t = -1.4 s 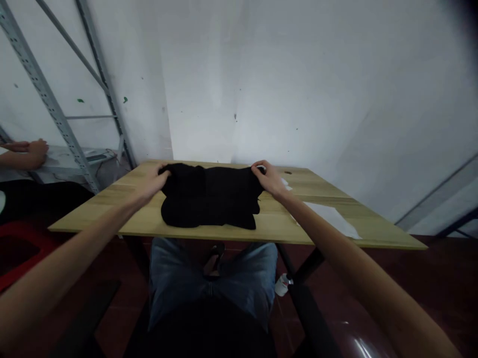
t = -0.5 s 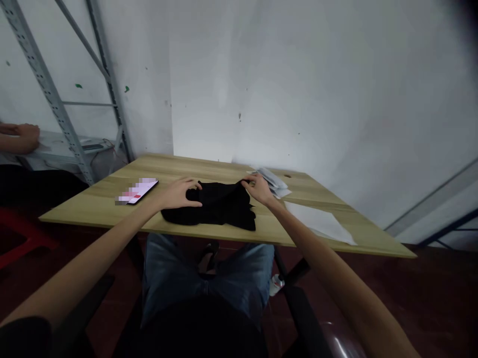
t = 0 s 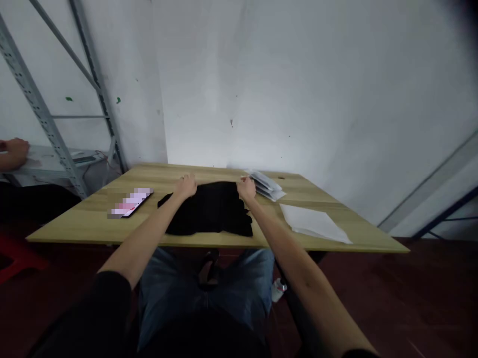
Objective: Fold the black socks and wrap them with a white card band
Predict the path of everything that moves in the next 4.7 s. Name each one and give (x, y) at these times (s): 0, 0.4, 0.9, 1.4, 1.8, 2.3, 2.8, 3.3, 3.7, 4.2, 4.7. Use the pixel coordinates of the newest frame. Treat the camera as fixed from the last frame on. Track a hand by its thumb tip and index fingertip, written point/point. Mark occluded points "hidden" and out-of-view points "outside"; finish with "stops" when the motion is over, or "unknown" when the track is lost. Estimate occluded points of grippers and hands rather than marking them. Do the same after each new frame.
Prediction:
black socks: (213, 204) (210, 211) (208, 214) (206, 214) (204, 214) (202, 211) (206, 208) stops
left hand: (198, 180)/(199, 177) (183, 208)/(182, 201) (178, 229)/(179, 220) (169, 213)/(169, 211) (166, 212)/(168, 214) (177, 202)/(178, 198) (181, 194)/(178, 187) (182, 208)/(181, 199) (165, 187)/(160, 183) (164, 189)/(162, 185) (173, 190)/(173, 186)
right hand: (239, 181)/(239, 177) (243, 221)/(238, 216) (252, 224)/(246, 219) (255, 216)/(252, 216) (247, 223)/(247, 230) (234, 213)/(230, 203) (233, 221)/(232, 209) (234, 223)/(235, 209) (245, 210)/(243, 203) (243, 213)/(241, 204) (248, 208)/(247, 199)

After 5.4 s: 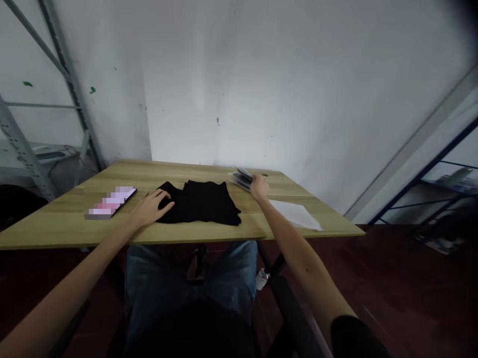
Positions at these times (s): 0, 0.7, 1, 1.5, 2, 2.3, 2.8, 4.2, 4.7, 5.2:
black socks: hidden (190, 208) (191, 207) (219, 277) (201, 260) (202, 237) (212, 180) (208, 204) (210, 203) (228, 169)
translucent plastic sock bag: (247, 176) (190, 208) (191, 207) (221, 281) (200, 262) (200, 240) (211, 179) (210, 201) (219, 207) (238, 188)
left hand: (172, 203)/(171, 201) (167, 214)/(176, 202) (174, 213)/(178, 197) (216, 246)/(219, 239) (196, 234)/(201, 231) (205, 206)/(207, 207) (178, 173)/(179, 175) (199, 213)/(212, 202) (206, 209)/(221, 203) (215, 170)/(224, 162)
right hand: (252, 175)/(251, 176) (215, 218)/(208, 213) (218, 209)/(214, 211) (224, 236)/(221, 238) (206, 229)/(200, 233) (208, 204)/(203, 207) (238, 160)/(234, 165) (217, 189)/(213, 193) (228, 194)/(224, 196) (245, 188)/(247, 182)

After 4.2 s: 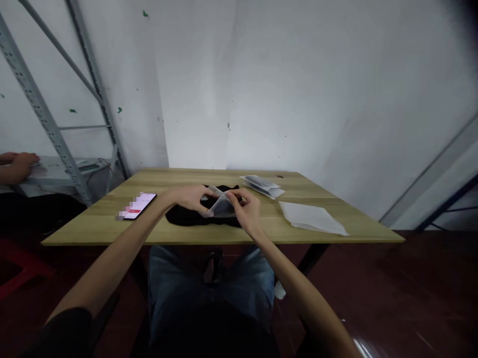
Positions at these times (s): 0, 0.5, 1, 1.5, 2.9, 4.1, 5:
black socks: (220, 207) (222, 206) (241, 173) (224, 202) (230, 200) stops
translucent plastic sock bag: (222, 204) (230, 209) (250, 191) (266, 179) (223, 202) (221, 203) (231, 202)
left hand: (212, 215)/(224, 205) (219, 212)/(233, 206) (226, 174)/(234, 166) (216, 214)/(220, 203) (205, 205)/(206, 196) (212, 212)/(213, 213) (212, 213)/(214, 212)
right hand: (228, 192)/(225, 196) (239, 196)/(236, 198) (256, 190)/(259, 184) (285, 184)/(282, 185) (247, 206)/(239, 196) (228, 212)/(225, 212) (234, 215)/(233, 203)

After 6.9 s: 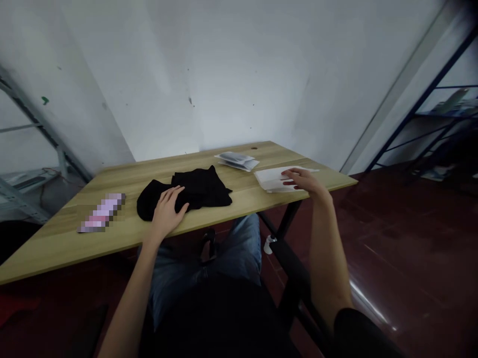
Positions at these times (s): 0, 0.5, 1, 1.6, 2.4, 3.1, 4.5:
black socks: (197, 186) (197, 186) (197, 186) (197, 186) (200, 170) (183, 172) (183, 176)
left hand: (187, 202)/(186, 188) (187, 203)/(186, 188) (187, 203)/(186, 189) (186, 191)/(191, 185) (189, 154)/(191, 154) (161, 164)/(157, 155) (156, 196)/(143, 186)
right hand: (284, 172)/(281, 175) (285, 178)/(284, 179) (280, 177)/(286, 179) (255, 181)/(259, 174) (216, 187)/(220, 174) (210, 170)/(209, 168) (219, 183)/(217, 170)

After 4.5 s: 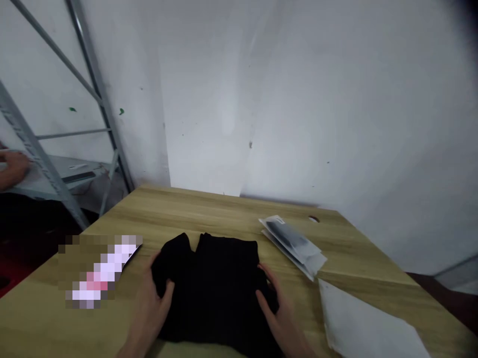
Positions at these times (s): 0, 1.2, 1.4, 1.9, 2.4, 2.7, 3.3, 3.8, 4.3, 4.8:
black socks: (213, 286) (209, 293) (216, 295) (213, 300) (211, 320) (207, 319) (201, 327) (213, 299) (218, 280) (217, 278)
left hand: (168, 279)/(159, 253) (156, 266)/(156, 251) (170, 280)/(173, 266) (178, 288)/(175, 280) (168, 304)/(169, 295) (158, 319)/(165, 319) (136, 340)/(151, 324) (191, 287)/(197, 283) (209, 233)/(208, 232) (212, 233)/(208, 229)
right hand: (260, 291)/(261, 265) (260, 283)/(260, 267) (260, 278)/(261, 267) (263, 279)/(262, 270) (273, 324)/(268, 301) (272, 350)/(262, 338) outside/(266, 347) (263, 305)/(257, 296) (258, 238)/(255, 237) (249, 238)/(252, 235)

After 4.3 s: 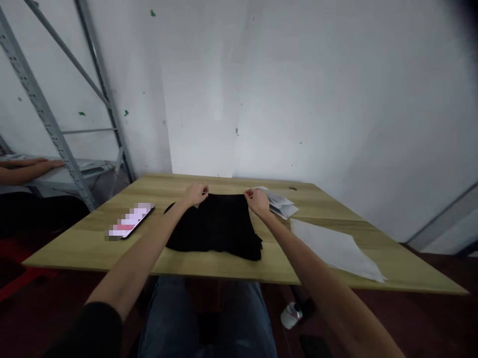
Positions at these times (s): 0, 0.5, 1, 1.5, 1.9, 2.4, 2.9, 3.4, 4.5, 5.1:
translucent plastic bag with black socks: (276, 200) (276, 200) (276, 200) (276, 200) (276, 200) (276, 200) (276, 200) (271, 198) (214, 212) (223, 220)
left hand: (208, 195)/(207, 195) (210, 196)/(207, 194) (214, 191)/(212, 184) (199, 203)/(198, 201) (210, 204)/(206, 191) (208, 219)/(202, 205) (208, 220)/(202, 206) (209, 219)/(203, 206) (197, 213)/(201, 206) (201, 222)/(205, 220)
right hand: (246, 195)/(244, 196) (240, 200)/(243, 199) (237, 192)/(238, 187) (227, 208)/(231, 203) (226, 206)/(231, 198) (220, 221)/(232, 211) (221, 224)/(233, 212) (264, 202)/(272, 189) (231, 219)/(224, 209) (202, 225)/(201, 222)

